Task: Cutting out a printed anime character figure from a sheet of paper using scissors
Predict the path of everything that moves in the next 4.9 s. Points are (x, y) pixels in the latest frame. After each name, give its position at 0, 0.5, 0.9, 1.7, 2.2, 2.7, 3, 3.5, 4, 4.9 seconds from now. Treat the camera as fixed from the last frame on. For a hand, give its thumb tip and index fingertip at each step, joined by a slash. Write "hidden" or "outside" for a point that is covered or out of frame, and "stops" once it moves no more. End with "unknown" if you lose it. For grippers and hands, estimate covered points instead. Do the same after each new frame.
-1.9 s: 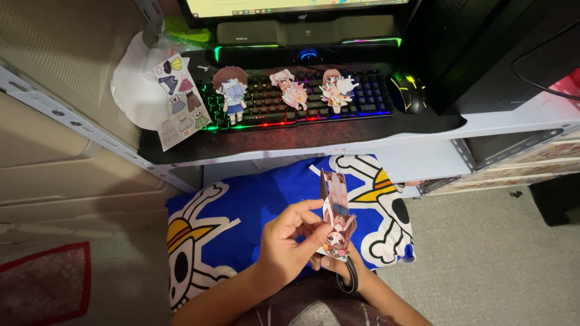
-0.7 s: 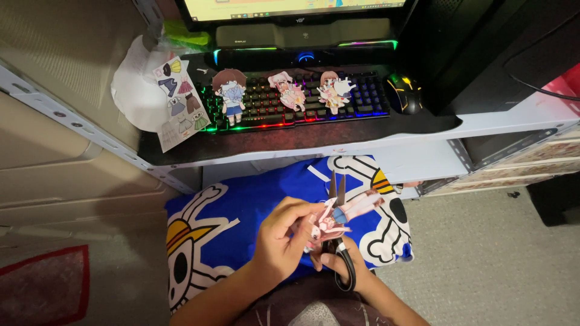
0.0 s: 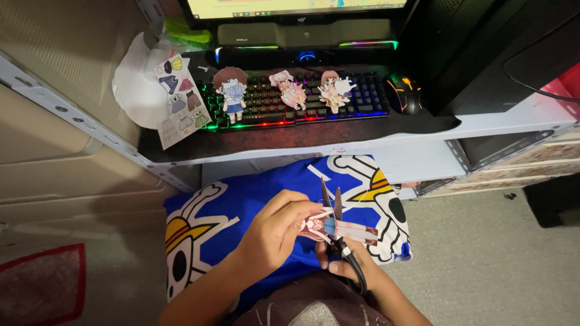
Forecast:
printed paper anime girl with flower crown and blue shorts: (328, 226) (329, 222) (330, 224) (331, 224) (331, 223) (324, 222) (319, 220) (315, 219) (312, 218) (318, 220)
left hand: (301, 215)/(319, 207) (311, 217)/(314, 199) (317, 222)/(320, 206) (317, 223)/(321, 206) (318, 224)/(322, 207) (309, 215)/(308, 193) (307, 207)/(298, 179) (306, 203)/(303, 174) (309, 198)/(311, 172) (314, 206)/(313, 180)
right hand: (328, 265)/(321, 254) (329, 261)/(324, 253) (325, 262)/(323, 252) (323, 261)/(322, 251) (324, 261)/(322, 250) (328, 262)/(321, 253) (325, 263)/(321, 252) (324, 258)/(324, 260) stops

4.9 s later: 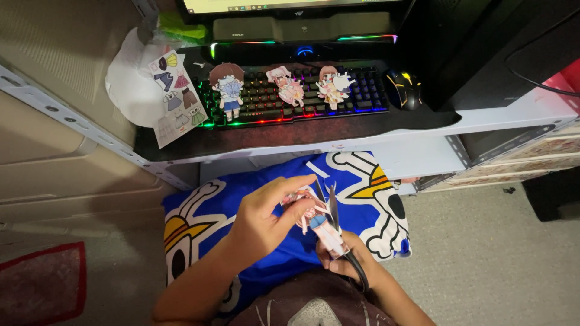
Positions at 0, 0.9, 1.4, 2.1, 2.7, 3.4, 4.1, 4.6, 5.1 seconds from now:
printed paper anime girl with flower crown and blue shorts: (316, 218) (346, 219) (347, 219) (336, 222) (323, 227) (313, 228) (292, 202) (297, 204) (301, 211)
black-handled scissors: (335, 232) (341, 228) (342, 228) (342, 233) (352, 220) (363, 190) (331, 209) (320, 228) (322, 225)
left hand: (312, 204)/(311, 178) (327, 235)/(325, 221) (324, 234)/(325, 220) (305, 218)/(309, 210) (290, 209)/(305, 204) (305, 204)/(308, 186) (290, 194)/(290, 188) (306, 206)/(294, 190) (308, 213)/(294, 209)
right hand: (326, 265)/(324, 259) (329, 259)/(319, 250) (327, 255)/(321, 252) (331, 258)/(327, 253) (354, 230)/(336, 238) (323, 221)/(329, 210) (317, 243)/(312, 231) (318, 265)/(305, 252) (319, 262)/(301, 243)

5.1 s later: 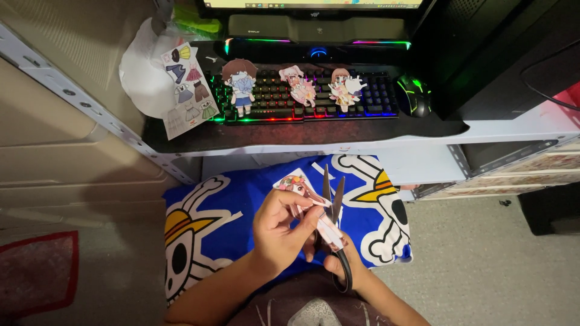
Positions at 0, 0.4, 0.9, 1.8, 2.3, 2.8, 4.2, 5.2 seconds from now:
left hand: (320, 212)/(306, 208) (320, 212)/(308, 209) (309, 199)/(314, 193) (320, 208)/(312, 185) stops
right hand: (329, 262)/(309, 242) (330, 261)/(300, 229) (337, 266)/(315, 248) (341, 272)/(319, 255) (340, 271)/(320, 258) (344, 270)/(323, 263) (339, 272)/(319, 258) (341, 271)/(314, 252)

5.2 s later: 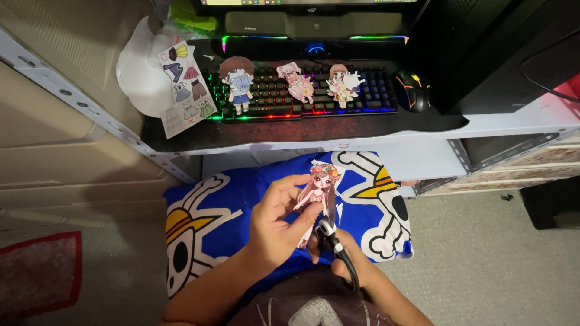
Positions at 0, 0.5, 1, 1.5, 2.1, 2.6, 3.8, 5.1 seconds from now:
printed paper anime girl with flower crown and blue shorts: (314, 203) (315, 208) (319, 213) (320, 212) (316, 211) (315, 209) (319, 218) (323, 220)
left hand: (318, 208)/(307, 180) (319, 212)/(295, 189) (325, 216)/(296, 189) (324, 215)/(295, 185) (320, 211)/(291, 178) (317, 210)/(314, 186) (321, 218)/(324, 195) (315, 216)/(321, 194)
right hand: (340, 268)/(313, 249) (343, 263)/(315, 259) (343, 264)/(314, 251) (342, 261)/(318, 257) (339, 262)/(320, 257) (337, 261)/(320, 261) (340, 262)/(311, 232) (338, 256)/(320, 252)

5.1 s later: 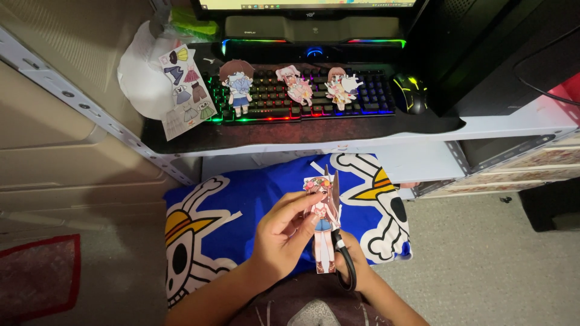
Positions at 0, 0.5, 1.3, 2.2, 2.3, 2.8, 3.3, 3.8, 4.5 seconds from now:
printed paper anime girl with flower crown and blue shorts: (322, 222) (324, 228) (330, 238) (331, 241) (334, 242) (356, 238) (360, 232) (337, 239) (329, 237)
left hand: (314, 218)/(320, 196) (318, 221)/(326, 202) (318, 204)/(320, 193) (319, 208)/(320, 196) (320, 211)/(321, 199) (325, 218)/(319, 211) (327, 221)/(320, 205) (312, 205)/(318, 197) (312, 203)/(320, 195)
right hand: (337, 258)/(319, 254) (337, 258)/(316, 246) (337, 230)/(312, 246) (332, 279)/(317, 255) (312, 258)/(316, 254) (318, 255)/(316, 247) (318, 252)/(315, 239) (321, 256)/(318, 259) (326, 250)/(321, 255)

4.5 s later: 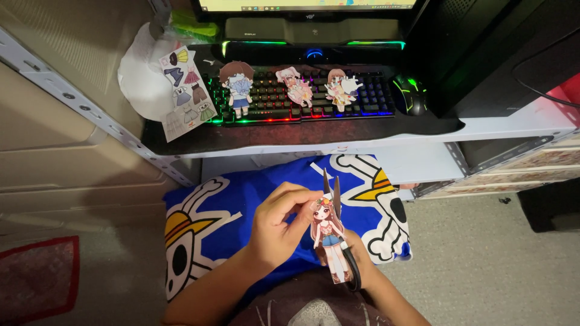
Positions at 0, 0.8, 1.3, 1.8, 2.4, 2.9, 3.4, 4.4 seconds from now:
printed paper anime girl with flower crown and blue shorts: (330, 237) (363, 230) (324, 233) (307, 234) (307, 237) (307, 237) (308, 235) (302, 232)
left hand: (313, 203)/(321, 195) (328, 219)/(323, 202) (308, 200)/(313, 193) (307, 200)/(319, 192) (308, 201)/(320, 191) (308, 201)/(320, 191) (310, 200)/(317, 185) (318, 214)/(316, 192)
right hand: (326, 250)/(322, 256) (321, 250)/(320, 246) (329, 252)/(314, 227) (318, 259)/(319, 252) (320, 258)/(322, 253) (322, 259)/(322, 253) (324, 261)/(322, 253) (325, 259)/(321, 248)

